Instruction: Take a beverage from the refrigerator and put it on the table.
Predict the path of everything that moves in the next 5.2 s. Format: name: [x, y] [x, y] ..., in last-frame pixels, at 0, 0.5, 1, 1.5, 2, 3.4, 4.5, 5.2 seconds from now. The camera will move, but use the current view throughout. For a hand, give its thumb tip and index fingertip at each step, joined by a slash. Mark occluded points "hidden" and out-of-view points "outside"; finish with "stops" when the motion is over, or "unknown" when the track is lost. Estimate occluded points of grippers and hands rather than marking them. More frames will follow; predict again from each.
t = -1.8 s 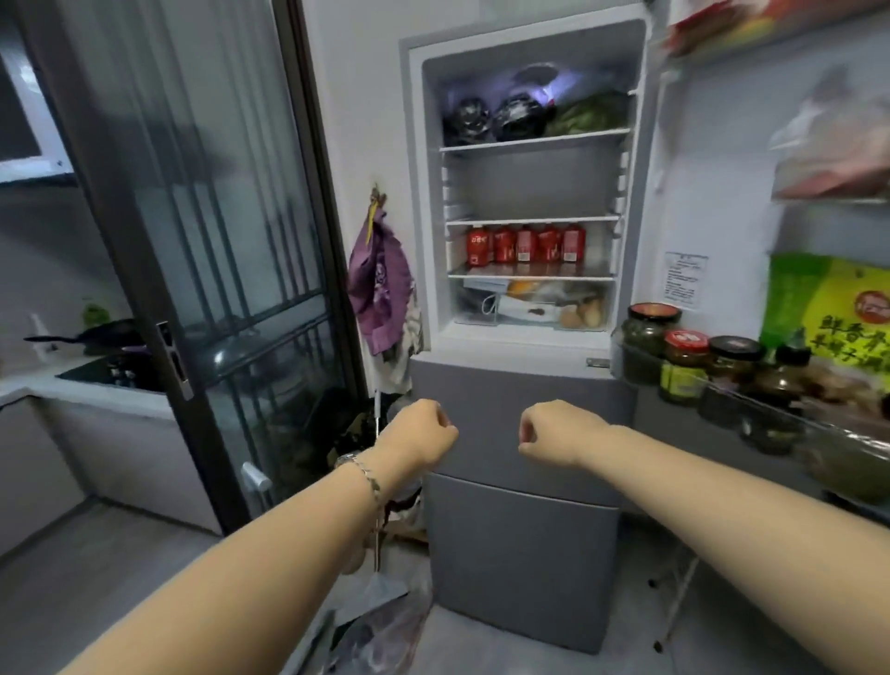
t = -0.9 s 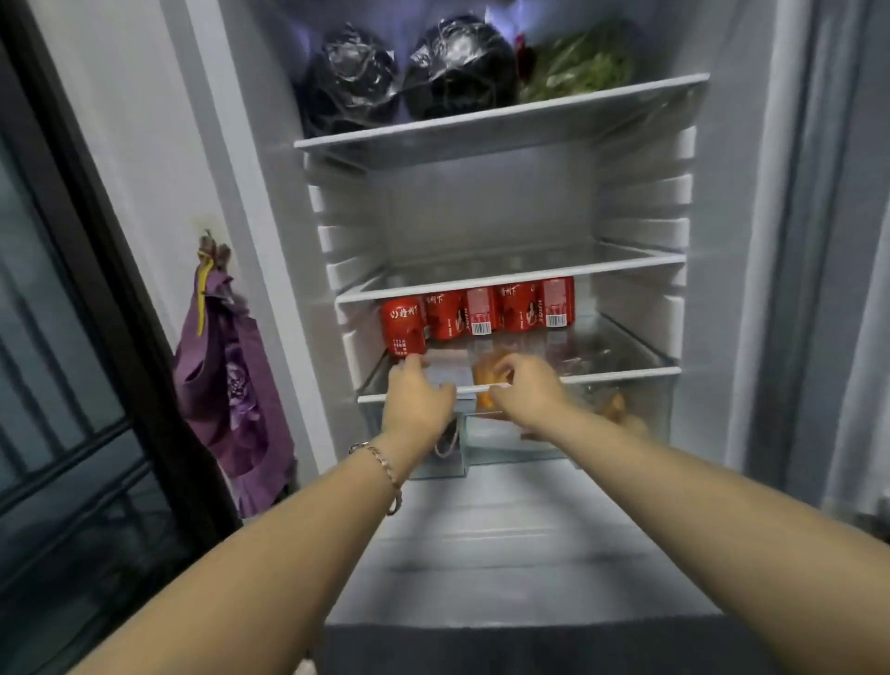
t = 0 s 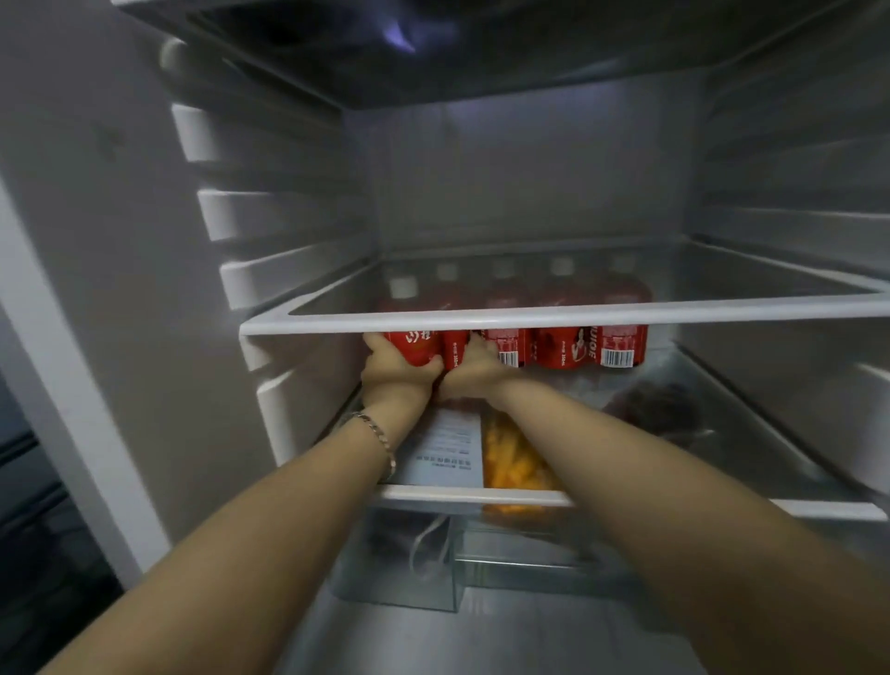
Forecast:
red juice bottle with white cap: [410, 338] [381, 357] [380, 360] [380, 360] [373, 365] [377, 369] [416, 408] [400, 466]
red juice bottle with white cap: [452, 331] [451, 335] [454, 335] [452, 337] [439, 367] [439, 367] [454, 349] [435, 398]
red juice bottle with white cap: [508, 327] [508, 327] [508, 327] [508, 327] [508, 327] [474, 398] [500, 410] [506, 464]
left hand: [440, 355]/[383, 339] [411, 375]/[348, 350] [410, 377]/[351, 362] [413, 377]/[353, 361] [409, 375]/[347, 357] [417, 350]/[365, 346] [455, 432]/[438, 372] [403, 500]/[441, 415]
right hand: [429, 394]/[467, 335] [438, 383]/[475, 337] [437, 383]/[473, 331] [416, 351]/[464, 329] [516, 370]/[536, 341] [441, 418]/[458, 362] [458, 436]/[472, 363] [472, 492]/[483, 397]

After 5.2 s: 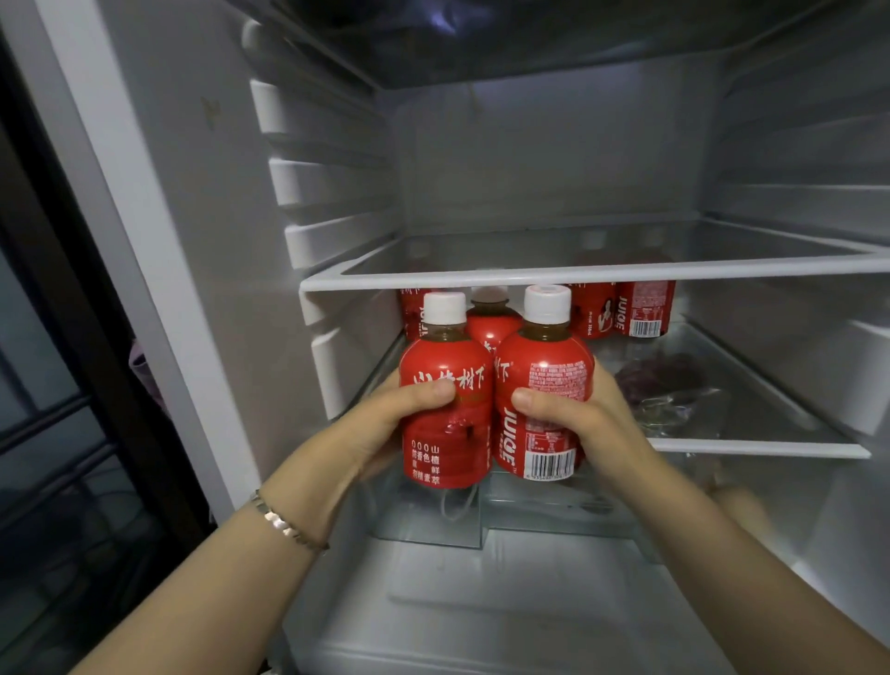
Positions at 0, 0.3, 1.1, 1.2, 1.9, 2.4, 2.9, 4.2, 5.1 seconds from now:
red juice bottle with white cap: [446, 404] [448, 412] [420, 472] [405, 509] hidden hidden hidden hidden hidden
red juice bottle with white cap: [491, 331] [490, 331] [469, 423] [449, 452] hidden hidden hidden hidden hidden
red juice bottle with white cap: [544, 395] [546, 395] [548, 474] [536, 513] outside hidden hidden hidden hidden
left hand: [460, 418]/[477, 365] [478, 404]/[471, 358] [462, 411]/[492, 420] [458, 465]/[483, 465] unknown
right hand: [512, 421]/[517, 347] [519, 415]/[514, 347] [518, 445]/[488, 425] [501, 492]/[480, 461] outside unknown

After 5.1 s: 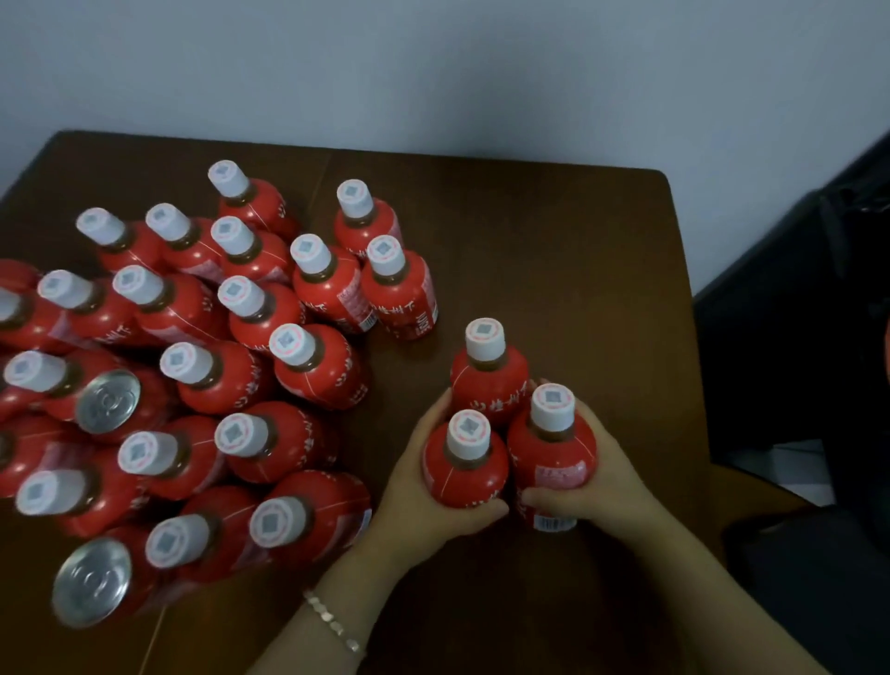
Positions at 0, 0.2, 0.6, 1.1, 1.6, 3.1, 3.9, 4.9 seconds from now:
red juice bottle with white cap: [466, 462] [467, 472] [451, 454] [419, 426] [419, 426] hidden hidden hidden
red juice bottle with white cap: [552, 457] [556, 474] [539, 463] [490, 436] [490, 436] hidden hidden hidden
left hand: [503, 514]/[466, 403] [511, 530]/[470, 416] [489, 501]/[421, 424] [429, 545]/[429, 532] outside unknown
right hand: [529, 514]/[528, 400] [504, 527]/[549, 415] [489, 498]/[547, 427] [517, 558]/[515, 536] outside unknown

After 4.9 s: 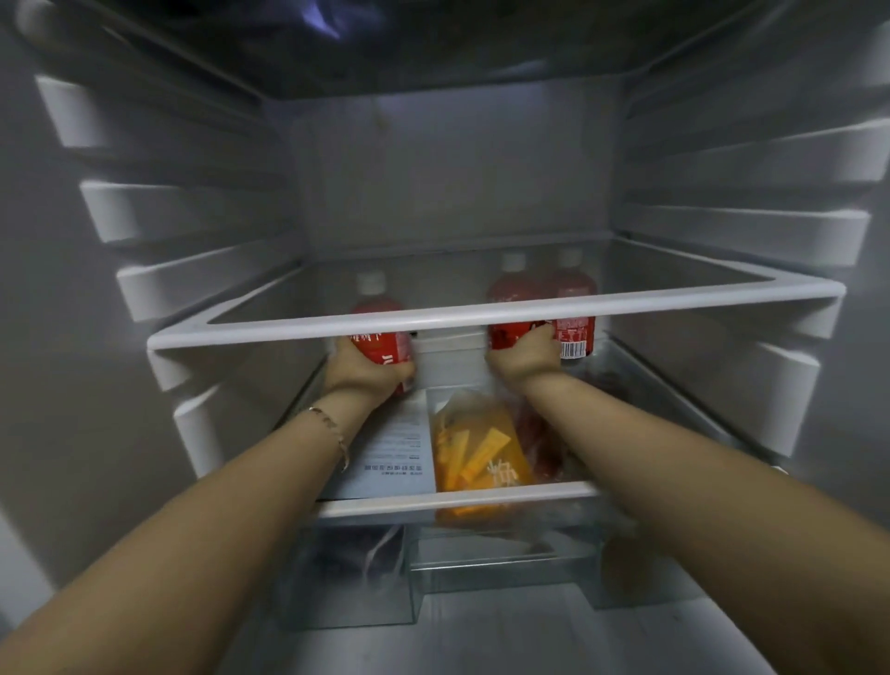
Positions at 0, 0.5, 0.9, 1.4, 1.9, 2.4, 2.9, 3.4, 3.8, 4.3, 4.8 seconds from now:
red juice bottle with white cap: [380, 338] [380, 352] [379, 354] [379, 353] [379, 355] [382, 367] [378, 366] [389, 420] [387, 431] [390, 471] [392, 555]
red juice bottle with white cap: [516, 315] [466, 326] [431, 331] [431, 331] [431, 331] [431, 331] [400, 304] [421, 343] [420, 352] [429, 383] [462, 453]
red juice bottle with white cap: [572, 315] [572, 315] [571, 305] [529, 310] [460, 354] [450, 354] [446, 354] [478, 401] [478, 411] [500, 448] [536, 506]
left hand: [426, 365]/[374, 337] [417, 384]/[376, 356] [416, 384]/[384, 360] [415, 385]/[389, 362] [417, 385]/[376, 359] [426, 362]/[387, 334] [423, 360]/[402, 335] [438, 439]/[418, 377] [421, 428]/[403, 360] [436, 464]/[407, 382] [476, 488]/[423, 430]
right hand: [482, 353]/[537, 327] [449, 349]/[478, 330] [542, 335]/[582, 326] [507, 329]/[512, 319] [443, 336]/[469, 317] [428, 374]/[418, 336] [423, 363]/[413, 333] [451, 424]/[441, 367] [436, 405]/[452, 339] [454, 437]/[462, 372] [472, 442]/[465, 413]

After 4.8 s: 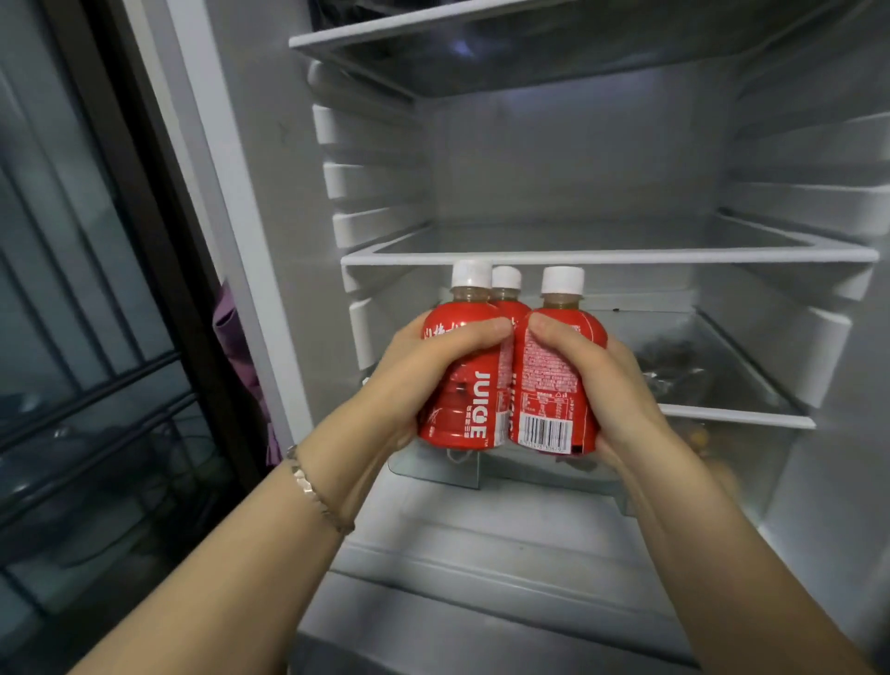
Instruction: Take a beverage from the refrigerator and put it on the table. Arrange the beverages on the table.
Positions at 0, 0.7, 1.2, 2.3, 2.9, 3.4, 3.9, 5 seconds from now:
red juice bottle with white cap: [466, 367] [308, 447] outside hidden hidden hidden hidden hidden
red juice bottle with white cap: [509, 313] [332, 364] outside hidden hidden hidden hidden hidden
red juice bottle with white cap: [559, 373] [423, 443] outside hidden hidden hidden hidden hidden
left hand: [518, 343]/[496, 325] [337, 431]/[341, 370] outside unknown
right hand: [523, 328]/[526, 322] [370, 405]/[407, 371] outside/[16, 650] unknown

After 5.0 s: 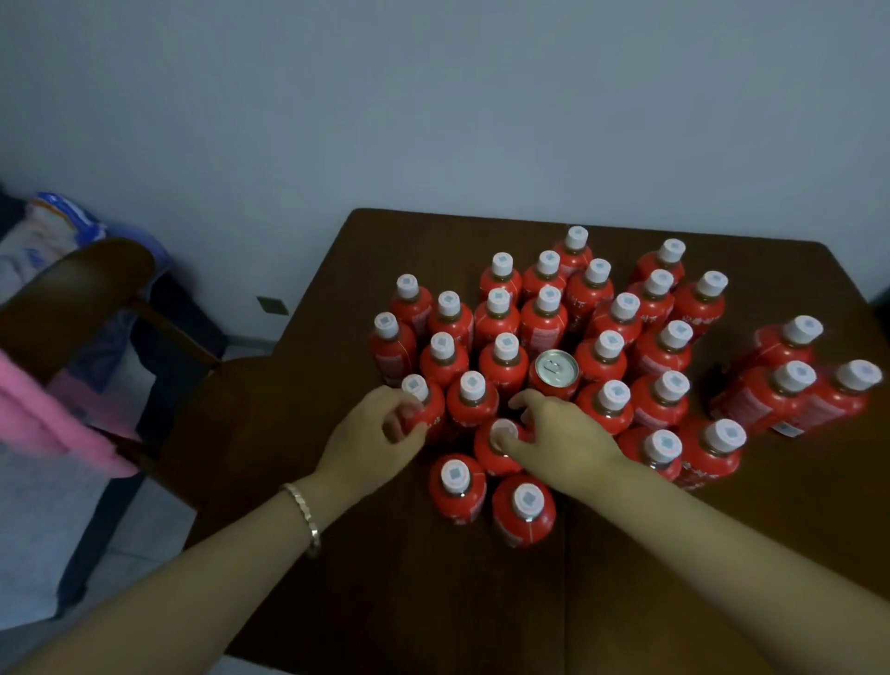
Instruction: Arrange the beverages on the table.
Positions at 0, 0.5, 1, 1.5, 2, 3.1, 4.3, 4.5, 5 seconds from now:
red juice bottle with white cap: [412, 305] [407, 299] [383, 275] [351, 240] [343, 238] [331, 221] stops
red juice bottle with white cap: [451, 320] [440, 314] [409, 271] [376, 235] [366, 226] stops
red juice bottle with white cap: [394, 347] [394, 347] hidden hidden hidden [351, 286] [322, 254] stops
red juice bottle with white cap: [444, 360] [444, 360] [444, 360] [444, 360] [444, 360] [418, 290] [357, 260] stops
red juice bottle with white cap: [421, 404] [421, 404] [421, 404] [421, 404] [421, 404] [421, 404] [421, 404] [421, 404] [372, 340]
red juice bottle with white cap: [473, 401] [473, 401] [473, 401] [473, 401] [473, 401] [473, 401] [473, 401] [473, 401] [462, 372]
left hand: [424, 428]/[425, 409] [398, 300]/[400, 266] [382, 266]/[370, 254] [348, 209]/[347, 220] [343, 210]/[330, 211] [357, 273]/[355, 263] [321, 234]/[293, 229] [385, 283]/[385, 269] [359, 333]/[360, 317]
right hand: [489, 425]/[508, 402] [430, 315]/[454, 285] [401, 256]/[422, 257] [361, 250]/[399, 221] [373, 262]/[405, 225] [411, 280]/[433, 277] [374, 275]/[376, 271] [436, 288]/[443, 277] [447, 354]/[449, 323]

